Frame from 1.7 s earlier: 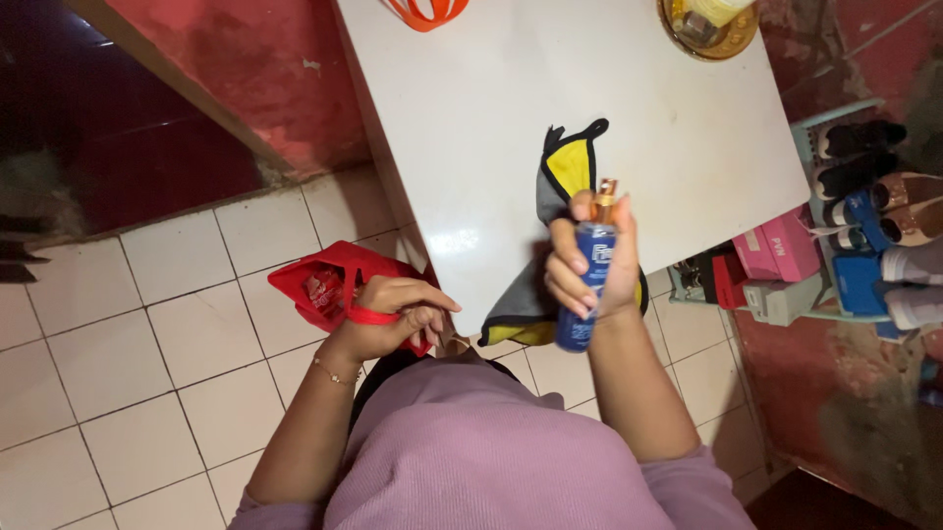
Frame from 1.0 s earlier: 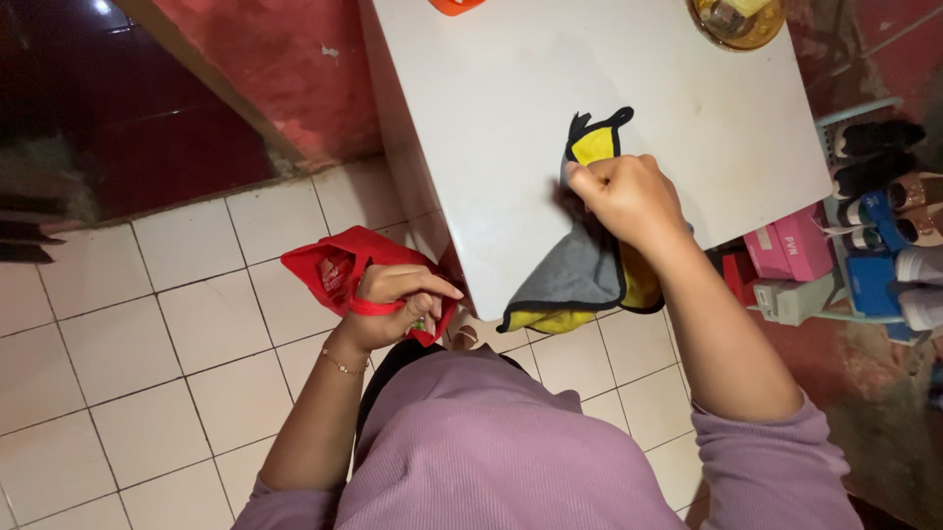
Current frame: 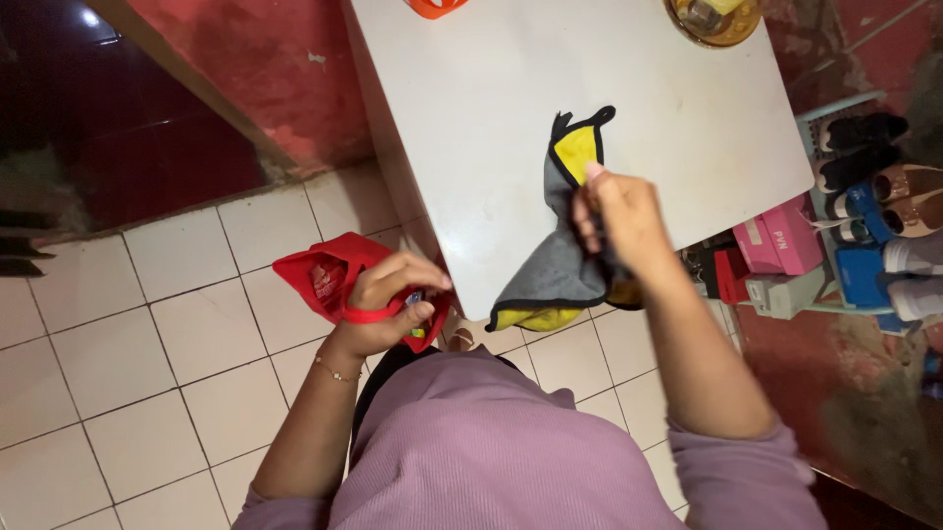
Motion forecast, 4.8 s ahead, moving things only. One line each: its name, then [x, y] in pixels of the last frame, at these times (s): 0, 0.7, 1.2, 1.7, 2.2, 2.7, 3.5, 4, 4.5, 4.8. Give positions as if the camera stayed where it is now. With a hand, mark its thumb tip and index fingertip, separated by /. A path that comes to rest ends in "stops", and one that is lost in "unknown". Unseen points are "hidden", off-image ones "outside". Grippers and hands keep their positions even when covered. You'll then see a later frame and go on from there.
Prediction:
blue spray bottle with gold nozzle: [607, 253] [429, 304] [394, 284] [369, 279] [354, 278] [342, 278] [334, 283] [376, 266] [406, 250] [417, 236]
small red fabric bag: [333, 278] [325, 287] [298, 288] [280, 282] [288, 285] [257, 283] [250, 304] [302, 262] [325, 256] [344, 255]
yellow and grey cloth: [566, 247] [568, 239] [494, 274] [551, 257] [588, 242] [507, 235] [444, 169] [510, 280] [713, 215] [571, 270]
left hand: [438, 308]/[444, 286] [427, 329]/[427, 289] [401, 307]/[399, 264] [378, 299]/[375, 262] [366, 297]/[359, 264] [352, 298]/[348, 268] [345, 300]/[338, 274] [388, 287]/[381, 256] [426, 271]/[422, 235] [440, 250]/[426, 217]
right hand: [589, 170]/[584, 222] [530, 242]/[551, 191] [463, 297]/[449, 251] [508, 232]/[493, 194] [565, 224]/[557, 184] [469, 212]/[441, 183] [403, 134]/[374, 100] [478, 312]/[461, 272] [710, 176]/[729, 140] [532, 293]/[528, 245]

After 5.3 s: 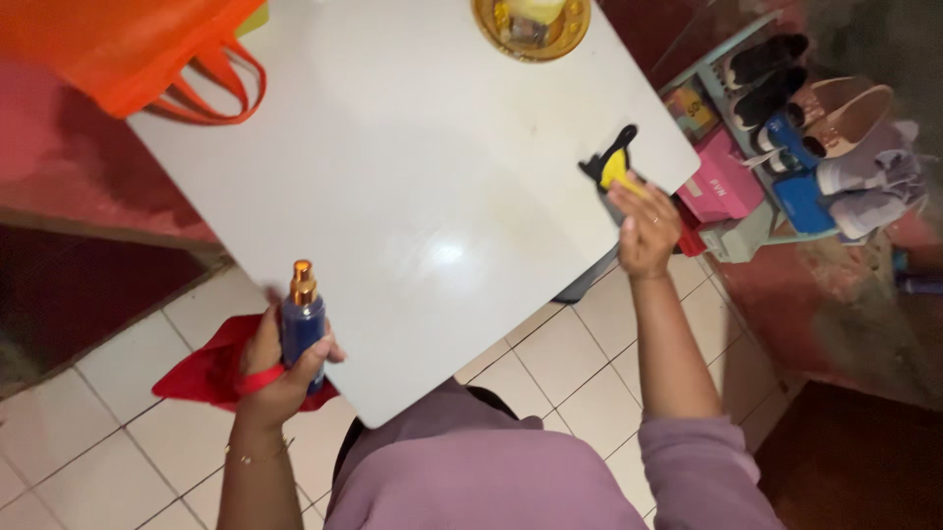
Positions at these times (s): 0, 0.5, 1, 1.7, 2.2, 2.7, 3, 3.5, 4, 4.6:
small red fabric bag: [218, 365] [215, 363] [224, 372] [212, 370] [212, 382] [218, 378] [219, 376] [220, 368] [226, 350] [223, 335]
yellow and grey cloth: [619, 199] [665, 208] [477, 305] [567, 205] [560, 208] [560, 208] [560, 208] [575, 209] [495, 133] [505, 43]
amber plate with gold-lidded jar: [532, 18] [532, 18] [532, 18] [532, 18] [541, 22] [438, 55] [360, 73] [352, 68] stops
right hand: [629, 212]/[609, 194] [675, 170]/[681, 132] [448, 333]/[419, 302] [601, 113]/[598, 85] [593, 34]/[590, 42] [489, 78]/[491, 84] [423, 100]/[434, 118] [586, 158]/[595, 111] [445, 93]/[423, 63] outside

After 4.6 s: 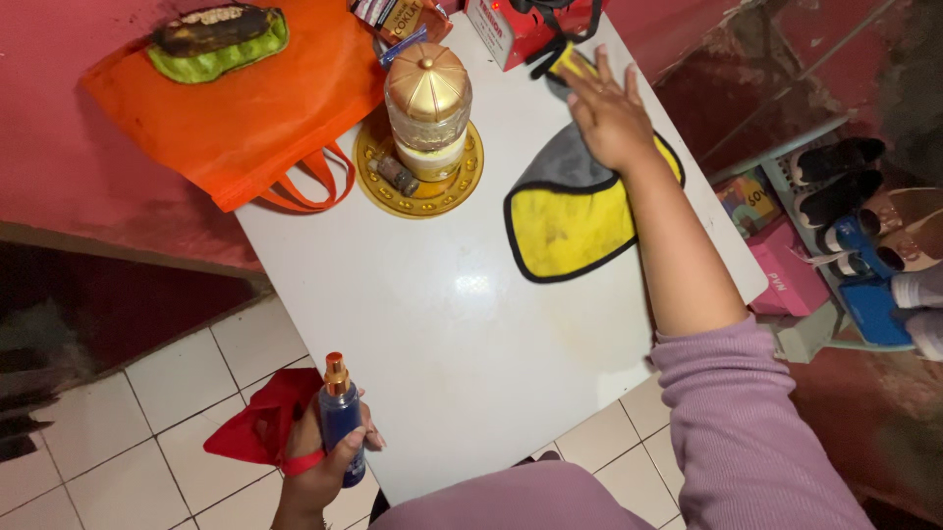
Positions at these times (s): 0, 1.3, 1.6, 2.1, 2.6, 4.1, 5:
blue spray bottle with gold nozzle: [340, 417] [346, 434] [349, 438] [349, 440] [345, 429] [335, 435] [339, 440]
small red fabric bag: [268, 421] [264, 484] [263, 496] [258, 505] [262, 495] [257, 477] [253, 491]
yellow and grey cloth: [582, 184] [672, 277] [671, 292] [677, 303] [682, 390] [720, 341] [466, 446]
left hand: [361, 424]/[357, 392] [366, 447]/[363, 411] [372, 452]/[368, 421] [370, 454]/[365, 420] [366, 441]/[361, 410] [356, 449]/[352, 414] [356, 454]/[355, 416]
right hand: [568, 101]/[557, 69] [729, 213]/[742, 195] [743, 233]/[758, 219] [757, 256]/[770, 240] [718, 367]/[731, 363] [659, 284]/[662, 252] [461, 448]/[427, 422]

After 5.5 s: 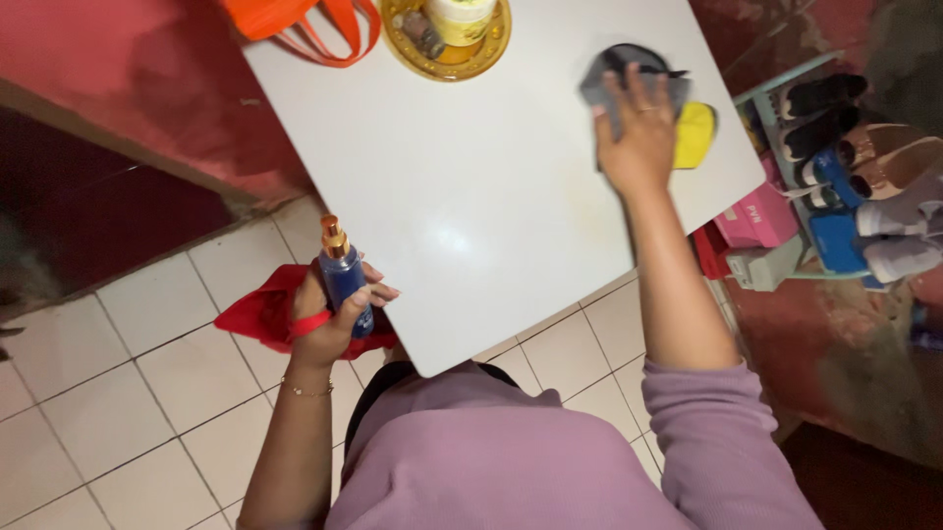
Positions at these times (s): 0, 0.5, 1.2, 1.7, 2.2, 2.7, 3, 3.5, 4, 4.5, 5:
blue spray bottle with gold nozzle: [343, 277] [311, 300] [300, 316] [303, 300] [370, 286] [384, 272] [385, 270] [384, 266] [383, 263] [376, 277] [373, 274]
small red fabric bag: [271, 311] [245, 318] [231, 374] [226, 317] [256, 322] [281, 303] [285, 284] [288, 281] [284, 294] [276, 321] [268, 303]
yellow and grey cloth: [645, 103] [353, 99] [357, 158] [525, 263] [701, 158] [556, 129] [608, 12] outside [711, 91] [738, 165] [703, 117]
left hand: [365, 286]/[355, 258] [333, 308]/[323, 277] [320, 324]/[308, 298] [327, 313]/[316, 281] [390, 304]/[385, 273] [399, 290]/[400, 253] [401, 283]/[400, 250] [401, 276]/[399, 247] [400, 275]/[395, 234] [392, 288]/[394, 252] [390, 286]/[395, 252]
right hand: [602, 108]/[614, 72] [314, 148]/[294, 102] [324, 219]/[297, 172] [499, 309]/[480, 270] [661, 164]/[669, 133] [531, 171]/[513, 132] [571, 21]/outside outside [695, 67]/[715, 59] [730, 156]/[771, 147] [698, 109]/[727, 93]

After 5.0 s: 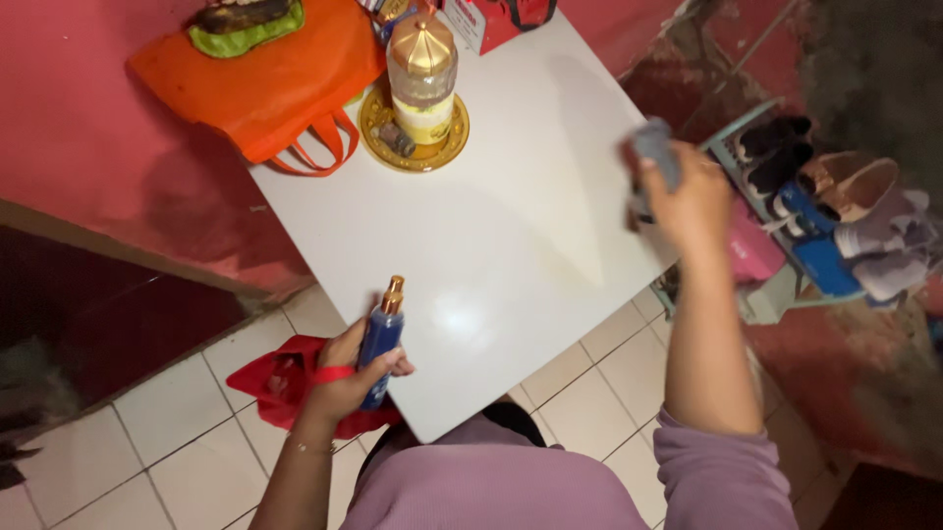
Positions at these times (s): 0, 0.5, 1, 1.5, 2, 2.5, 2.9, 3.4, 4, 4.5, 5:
small red fabric bag: [287, 380] [304, 336] [322, 355] [313, 340] [305, 346] [304, 355] [304, 350] stops
yellow and grey cloth: [656, 165] [559, 146] stops
black tape roll: hidden outside outside [565, 78] [550, 136] stops
black strap with round end: [530, 15] [530, 15] [530, 15] [530, 15] [530, 15] [530, 15] [546, 17] [634, 10] [626, 13] [606, 39] [610, 6]
left hand: [396, 351]/[398, 318] [392, 338]/[391, 313] [403, 332]/[398, 310] [402, 331]/[402, 311] [398, 339]/[396, 320] [396, 344]/[396, 324] [397, 342]/[397, 322] [401, 341]/[397, 324] [403, 338]/[399, 322] [397, 341]/[394, 323] [388, 348]/[385, 331]
right hand: [646, 161]/[669, 144] outside outside [568, 110]/[565, 35] [553, 166]/[526, 120] [551, 39]/[561, 29] [555, 3]/[571, 10] outside outside outside outside

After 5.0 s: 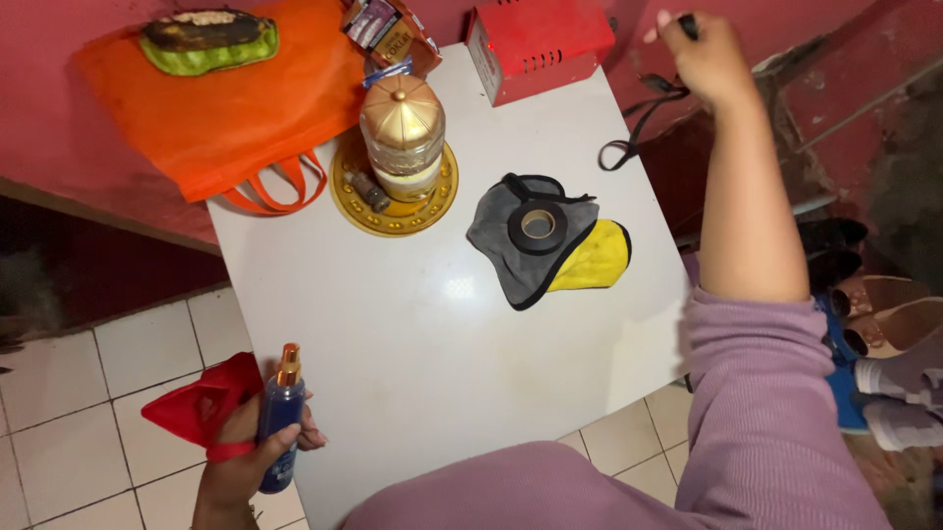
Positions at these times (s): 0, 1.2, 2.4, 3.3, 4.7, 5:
small red fabric bag: [203, 403] [195, 411] [192, 410] [192, 403] [188, 416] [189, 416]
yellow and grey cloth: [545, 243] [541, 247] [611, 43] [558, 73] [487, 123] [496, 147]
black tape roll: [538, 225] [531, 243] outside [556, 82] hidden hidden
black strap with round end: [648, 110] [572, 219] hidden hidden hidden hidden
right hand: [658, 13]/[652, 38] [512, 298]/[501, 228] outside [564, 86]/[558, 43] [461, 35]/[448, 25] [475, 78]/[468, 48]

